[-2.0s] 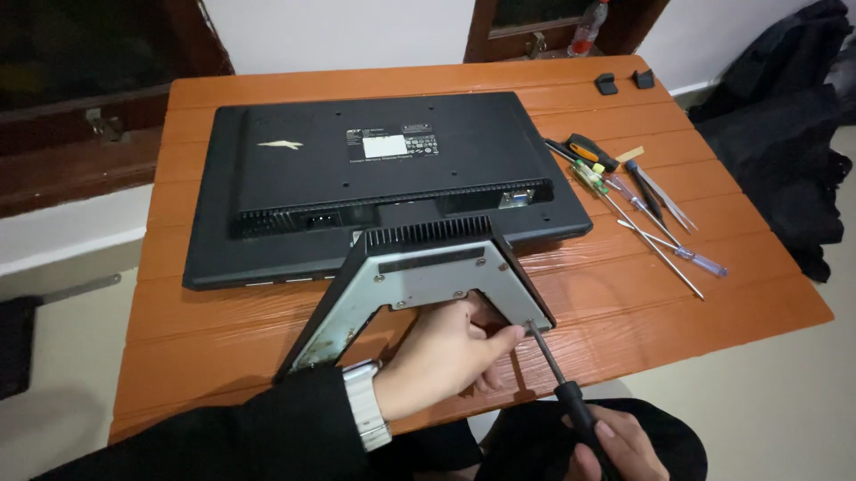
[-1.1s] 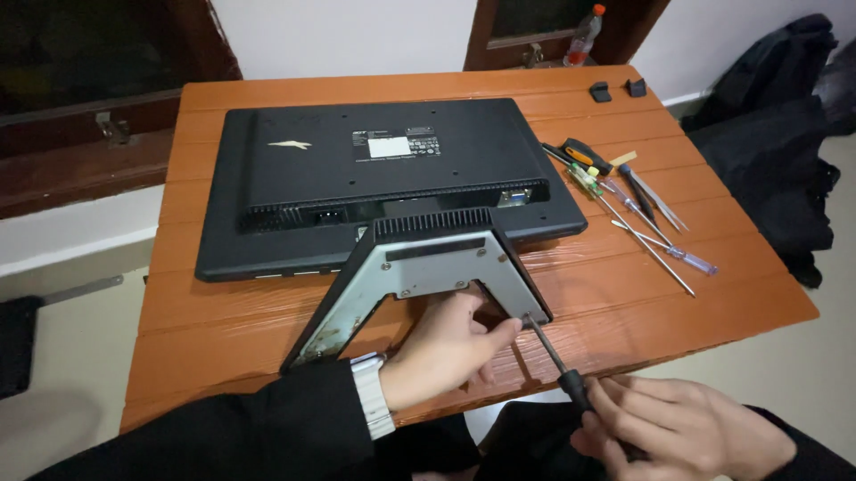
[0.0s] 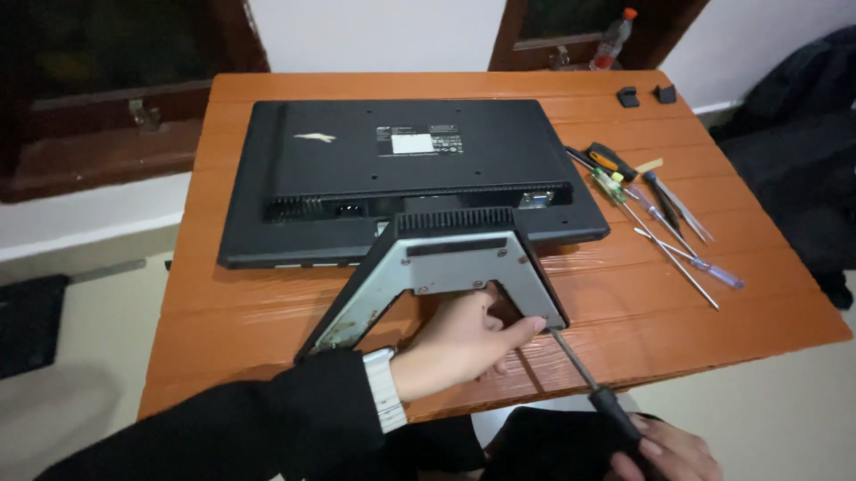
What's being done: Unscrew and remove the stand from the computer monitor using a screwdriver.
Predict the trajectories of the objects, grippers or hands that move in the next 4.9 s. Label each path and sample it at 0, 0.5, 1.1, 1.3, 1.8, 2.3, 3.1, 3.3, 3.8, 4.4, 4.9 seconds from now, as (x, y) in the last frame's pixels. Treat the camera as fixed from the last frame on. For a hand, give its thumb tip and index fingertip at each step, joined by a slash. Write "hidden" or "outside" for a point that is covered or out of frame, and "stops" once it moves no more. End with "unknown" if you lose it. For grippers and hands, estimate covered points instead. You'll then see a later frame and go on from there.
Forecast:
black-handled screwdriver: (605, 401) (593, 393) (592, 393) (586, 393) (577, 393) (576, 388) (590, 380) (586, 381) (581, 386) (593, 383) (591, 389)
left hand: (539, 321)/(530, 318) (533, 332)/(527, 321) (527, 342)/(510, 335) (531, 343)/(519, 331) (527, 343)/(516, 329) (519, 335)/(524, 320) (528, 338)/(517, 333) (526, 341)/(523, 325) (532, 343)/(514, 332) (531, 340)/(503, 337) (532, 340)/(505, 345)
right hand: (615, 449)/(645, 442) (602, 433)/(630, 428) (596, 431)/(627, 424) (589, 433)/(613, 432) (573, 430)/(597, 434) (579, 434)/(592, 438) (616, 424)/(621, 421) (607, 431)/(613, 422) (584, 438)/(594, 406) (608, 433)/(618, 420) (587, 423)/(637, 427)

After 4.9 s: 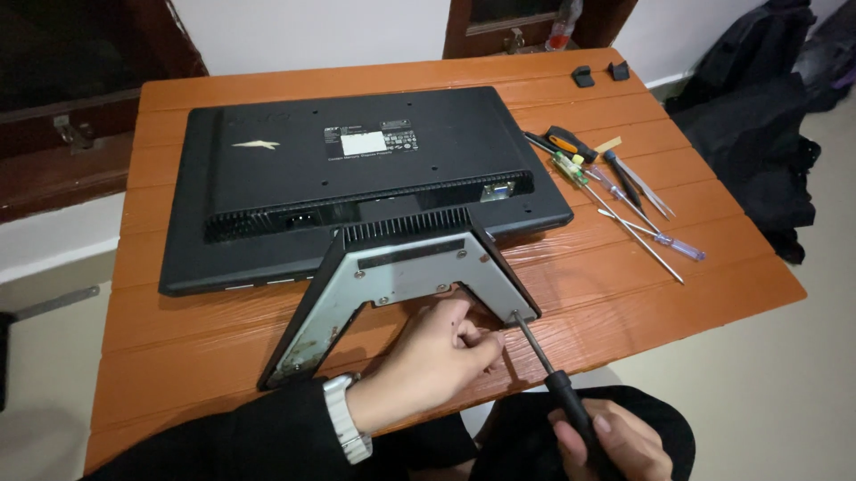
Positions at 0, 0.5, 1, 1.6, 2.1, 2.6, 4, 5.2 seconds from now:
black-handled screwdriver: (559, 386) (563, 383) (553, 388) (560, 384) (560, 381) (567, 383) (573, 379) (576, 382)
black computer monitor with V-shaped stand: (365, 194) (367, 196) (370, 196) (372, 194) (367, 190) (374, 191) (387, 191) (387, 189)
left hand: (499, 340)/(473, 348) (502, 339)/(477, 350) (504, 346)/(468, 350) (501, 329)/(487, 340) (503, 332)/(508, 308) (503, 344)/(510, 310) (496, 349)/(491, 328) (507, 346)/(510, 327)
right hand: (558, 421)/(605, 420) (584, 407)/(609, 411) (570, 416)/(559, 417) (566, 403)/(599, 418) (555, 397)/(562, 390) (565, 393)/(572, 387) (614, 402)/(611, 372) outside/(607, 457)

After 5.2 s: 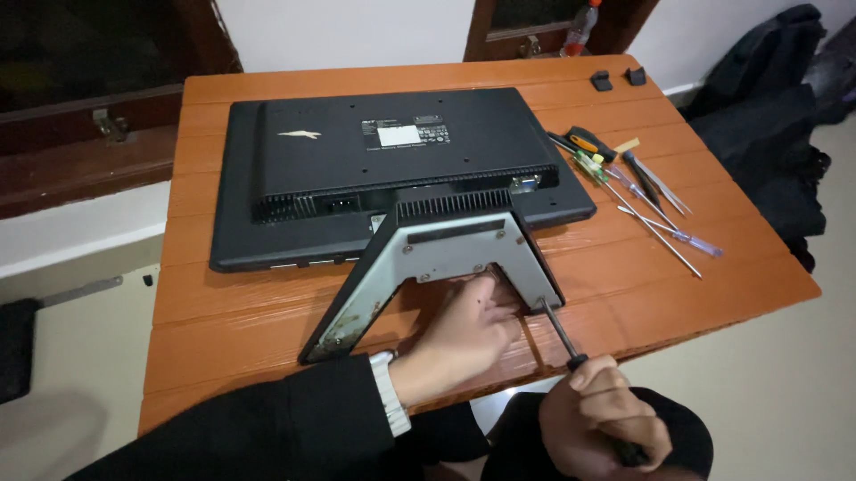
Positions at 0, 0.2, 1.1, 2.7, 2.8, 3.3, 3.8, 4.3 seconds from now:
black-handled screwdriver: (578, 363) (574, 363) (556, 358) (556, 373) (555, 375) (559, 371) (545, 372) (573, 367)
left hand: (512, 331)/(515, 313) (510, 335)/(519, 305) (490, 337)/(511, 315) (503, 328)/(518, 291) (502, 329)/(519, 291) (493, 345)/(510, 302) (487, 348)/(507, 302) (498, 336)/(508, 307)
right hand: (673, 480)/(606, 433) (675, 461)/(590, 436) (540, 439)/(574, 433) (595, 407)/(563, 415) (591, 411)/(557, 416) (563, 425)/(594, 451) (530, 442)/(568, 450) (634, 430)/(620, 443)

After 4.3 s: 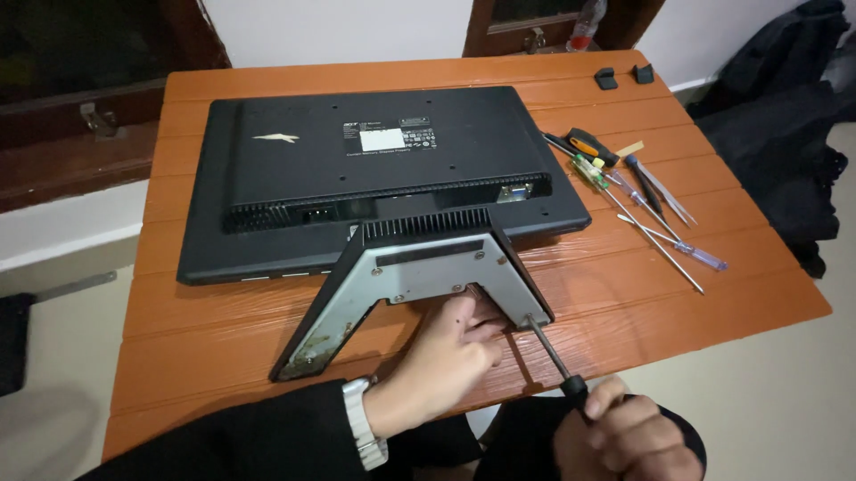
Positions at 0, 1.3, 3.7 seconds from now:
black-handled screwdriver: (575, 389) (568, 401) (558, 409)
left hand: (496, 352)/(507, 321) (489, 363)/(510, 316) (473, 383)/(506, 320)
right hand: (639, 462)/(623, 474) (602, 439)/(612, 457) outside

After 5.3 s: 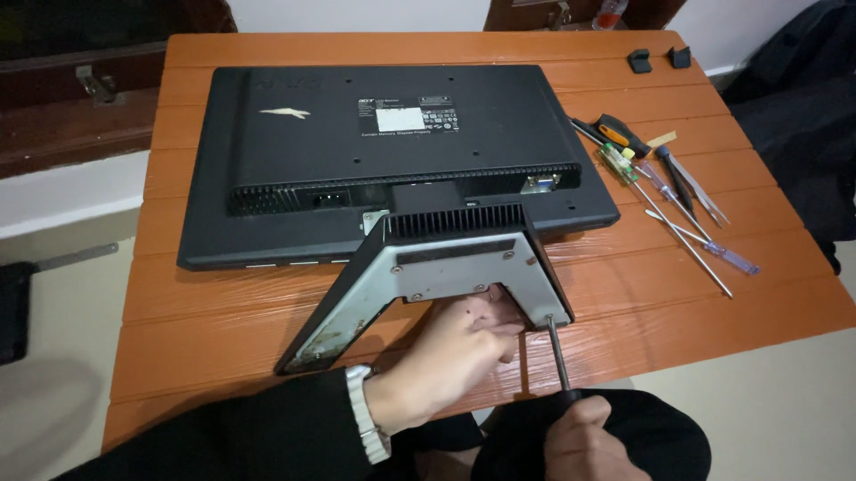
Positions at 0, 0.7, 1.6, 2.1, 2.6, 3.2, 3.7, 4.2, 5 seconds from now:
black-handled screwdriver: (567, 394) (554, 390) (582, 388) (576, 390) (582, 394) (611, 397) (623, 405) (632, 393) (627, 393)
left hand: (510, 349)/(529, 326) (493, 360)/(521, 341) (507, 358)/(533, 315) (499, 361)/(528, 320) (514, 352)/(530, 323) (535, 355)/(547, 325) (521, 355)/(523, 354) (517, 364)/(532, 353) (531, 371)/(521, 361)
right hand: (603, 426)/(606, 421) (527, 470)/(559, 471) (617, 460)/(613, 466) (579, 429)/(618, 461) (612, 458)/(619, 475) (637, 421)/(594, 418) (643, 406)/(606, 420) (639, 387)/(617, 419) (606, 421)/(618, 409)

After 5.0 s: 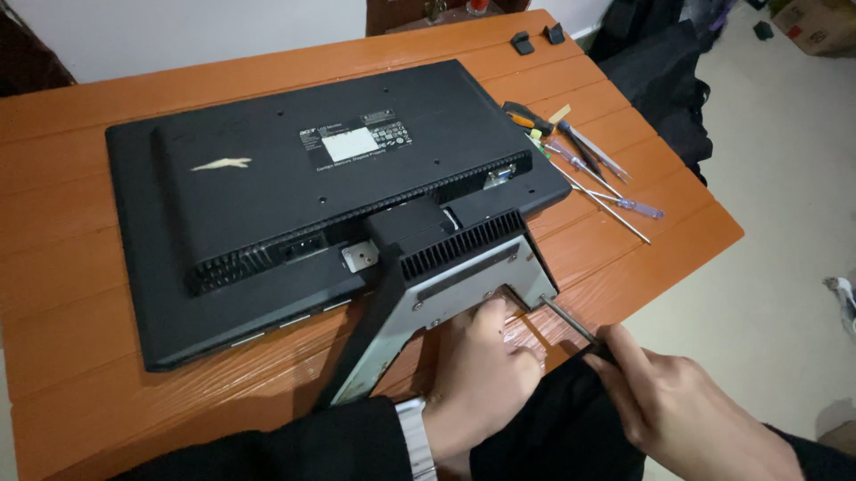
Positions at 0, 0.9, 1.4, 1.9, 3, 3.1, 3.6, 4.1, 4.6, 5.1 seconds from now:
black-handled screwdriver: (601, 346) (619, 325) (611, 338) (594, 347) (596, 344) (597, 338) (593, 352) (597, 345) (604, 349) (612, 347)
left hand: (520, 356)/(511, 351) (509, 336)/(507, 336) (513, 323)/(513, 321) (495, 328)/(522, 305) (499, 331)/(518, 302) (497, 330)/(515, 304) (499, 330)/(512, 326) (490, 335)/(520, 286) (504, 326)/(519, 297) (505, 331)/(496, 302)
right hand: (591, 376)/(598, 363) (631, 335)/(636, 346) (617, 336)/(613, 364) (601, 351)/(601, 383) (586, 368)/(613, 371) (600, 351)/(596, 361) (600, 358)/(600, 389) (596, 361)/(620, 389) (598, 372)/(616, 366) (623, 346)/(614, 388)

